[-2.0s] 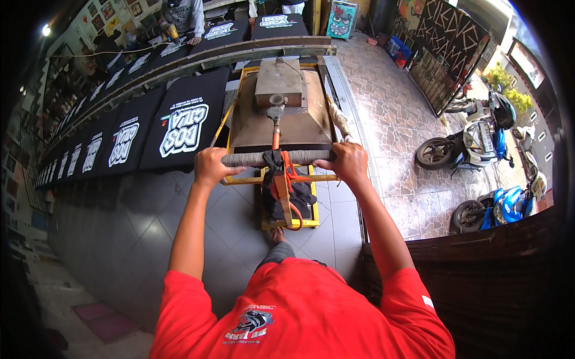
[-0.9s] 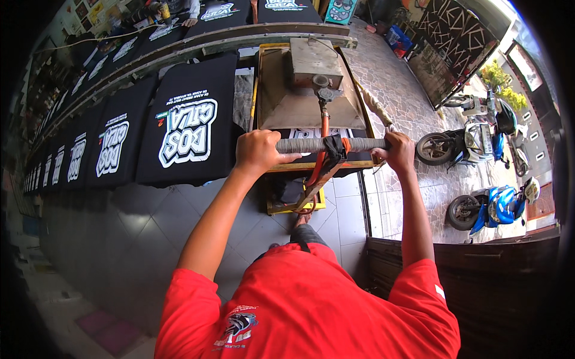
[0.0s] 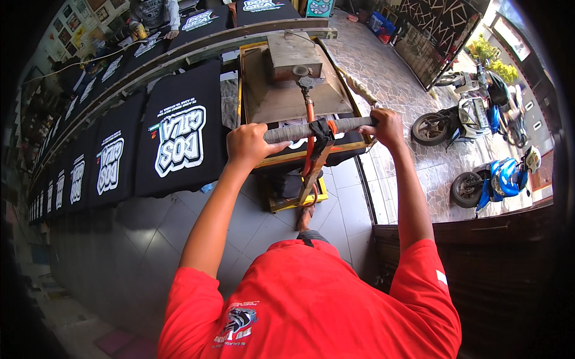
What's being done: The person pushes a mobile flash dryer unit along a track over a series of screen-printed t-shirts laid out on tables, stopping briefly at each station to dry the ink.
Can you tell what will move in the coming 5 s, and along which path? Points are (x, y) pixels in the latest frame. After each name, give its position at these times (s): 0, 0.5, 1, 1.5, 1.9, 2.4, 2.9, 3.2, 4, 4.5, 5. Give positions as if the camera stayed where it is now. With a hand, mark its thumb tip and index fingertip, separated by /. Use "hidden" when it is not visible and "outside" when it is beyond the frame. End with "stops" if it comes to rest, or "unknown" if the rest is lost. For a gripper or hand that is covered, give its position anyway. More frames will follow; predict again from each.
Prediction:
yellow-framed flash dryer cart with metal hood: (296, 103) (300, 107) (305, 110) (307, 108) (307, 110) (304, 112) (303, 112) (303, 113) (314, 139) (306, 137) (307, 139)
left hand: (287, 145)/(260, 139) (286, 142)/(258, 137) (280, 140)/(253, 136) (274, 144)/(249, 141) (275, 147)/(251, 143) (275, 147)/(249, 145) (276, 148)/(249, 145) (276, 147)/(250, 144) (292, 187)/(263, 181) (284, 188)/(252, 182) (290, 185)/(259, 179)
right hand: (355, 132)/(376, 122) (353, 130)/(370, 118) (345, 127)/(362, 117) (342, 132)/(357, 121) (345, 133)/(361, 125) (344, 134)/(361, 126) (343, 134)/(359, 126) (343, 133)/(358, 125) (358, 167)/(375, 154) (352, 166)/(369, 154) (357, 164)/(375, 153)

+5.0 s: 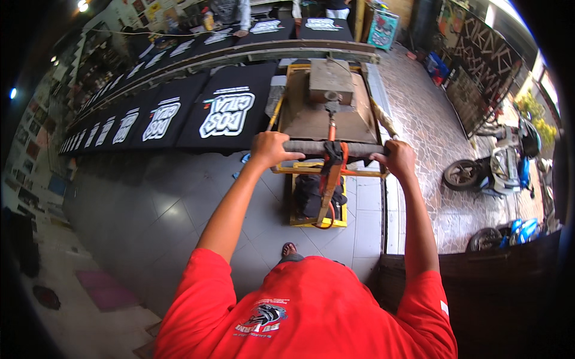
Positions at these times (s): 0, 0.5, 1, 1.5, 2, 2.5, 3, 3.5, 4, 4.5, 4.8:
yellow-framed flash dryer cart with metal hood: (327, 124) (330, 128) (333, 130) (329, 144) (324, 168) (324, 167) (322, 161) (318, 164) (309, 174) (302, 194) (291, 216)
left hand: (303, 158)/(280, 147) (301, 155)/(278, 145) (300, 153)/(276, 145) (301, 178)/(278, 165) (298, 218)/(275, 201) (308, 216)/(284, 200) (295, 212)/(272, 197) (290, 221)/(267, 207) (287, 234)/(260, 220) (286, 275)/(258, 271) (292, 306)/(264, 306)
right hand: (369, 158)/(388, 153) (365, 155)/(385, 151) (364, 154)/(382, 151) (369, 178)/(389, 175) (374, 222)/(394, 219) (384, 218)/(402, 209) (370, 212)/(389, 205) (363, 213)/(380, 210) (359, 221)/(378, 223) (359, 246)/(378, 244) (360, 261)/(378, 252)

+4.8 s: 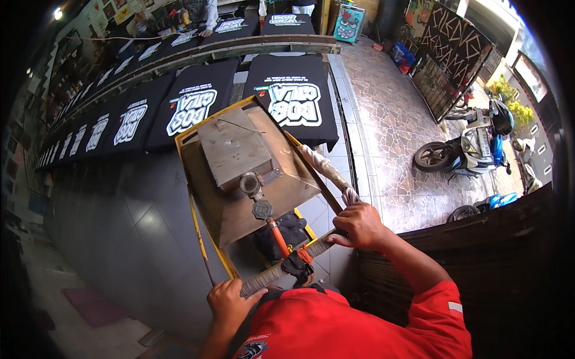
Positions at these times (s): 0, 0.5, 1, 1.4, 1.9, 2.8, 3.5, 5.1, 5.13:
yellow-framed flash dryer cart with metal hood: (253, 199) (226, 234) (193, 237) (176, 245) (162, 258) (172, 270) (181, 274) (265, 339) (268, 342)
left hand: (266, 291)/(238, 293) (268, 317)/(247, 320) (252, 313)/(236, 317) (248, 298)/(237, 309) (243, 279)/(234, 290) (244, 275)/(237, 285) (240, 271)/(233, 280) (322, 294)/(325, 310) (325, 295)/(329, 311)
right hand: (328, 238)/(346, 228) (308, 237)/(326, 223) (264, 227)/(272, 209) (237, 212)/(239, 196) (189, 238)/(168, 232) (180, 238)/(174, 221) (186, 229)/(173, 221) (248, 243)/(233, 241) (249, 246)/(234, 245)

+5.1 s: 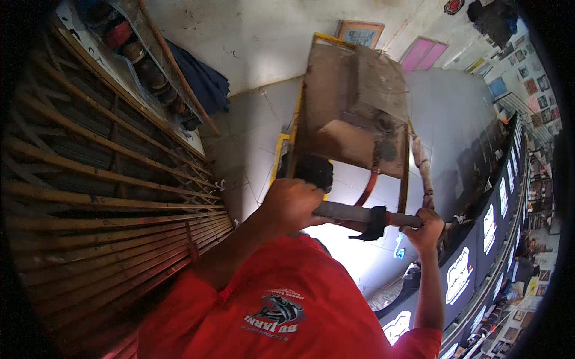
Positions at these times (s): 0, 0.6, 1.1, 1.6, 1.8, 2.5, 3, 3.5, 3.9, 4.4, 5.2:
yellow-framed flash dryer cart with metal hood: (350, 135) (304, 122) (279, 124) (276, 128) (277, 128) (225, 130) (233, 131) (227, 142) (245, 145) (271, 132) (316, 105)
left hand: (325, 222)/(311, 204) (263, 226)/(242, 215) (209, 224)/(191, 211) (200, 218)/(180, 214) (198, 214)/(172, 215) (176, 215)/(145, 212) (193, 236)/(161, 230) (193, 234)/(203, 242) (224, 227)/(223, 236) (176, 209)/(161, 222) (265, 135)/(228, 155)
right hand: (399, 229)/(416, 223) (350, 195)/(371, 176) (311, 196)/(328, 177) (300, 196)/(312, 176) (304, 191)/(312, 170) (344, 195)/(336, 165) (401, 180)/(403, 184) (383, 118)/(382, 119) (384, 98)/(374, 85) (287, 200)/(280, 187) (348, 142)/(341, 124)

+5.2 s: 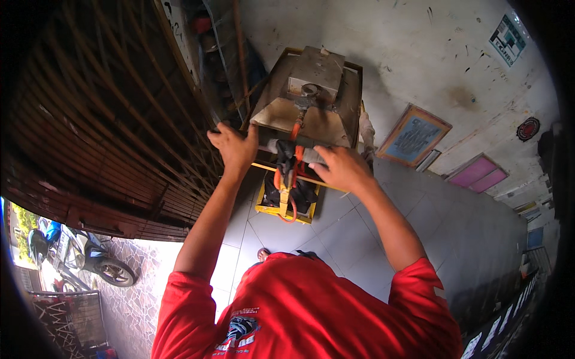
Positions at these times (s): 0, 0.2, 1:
yellow-framed flash dryer cart with metal hood: (304, 121) (307, 111) (293, 126)
left hand: (254, 124)/(221, 123) (272, 117)/(237, 115) (267, 132)/(236, 103)
right hand: (314, 165)/(318, 149) (329, 145)/(331, 129) (338, 134)/(337, 117)

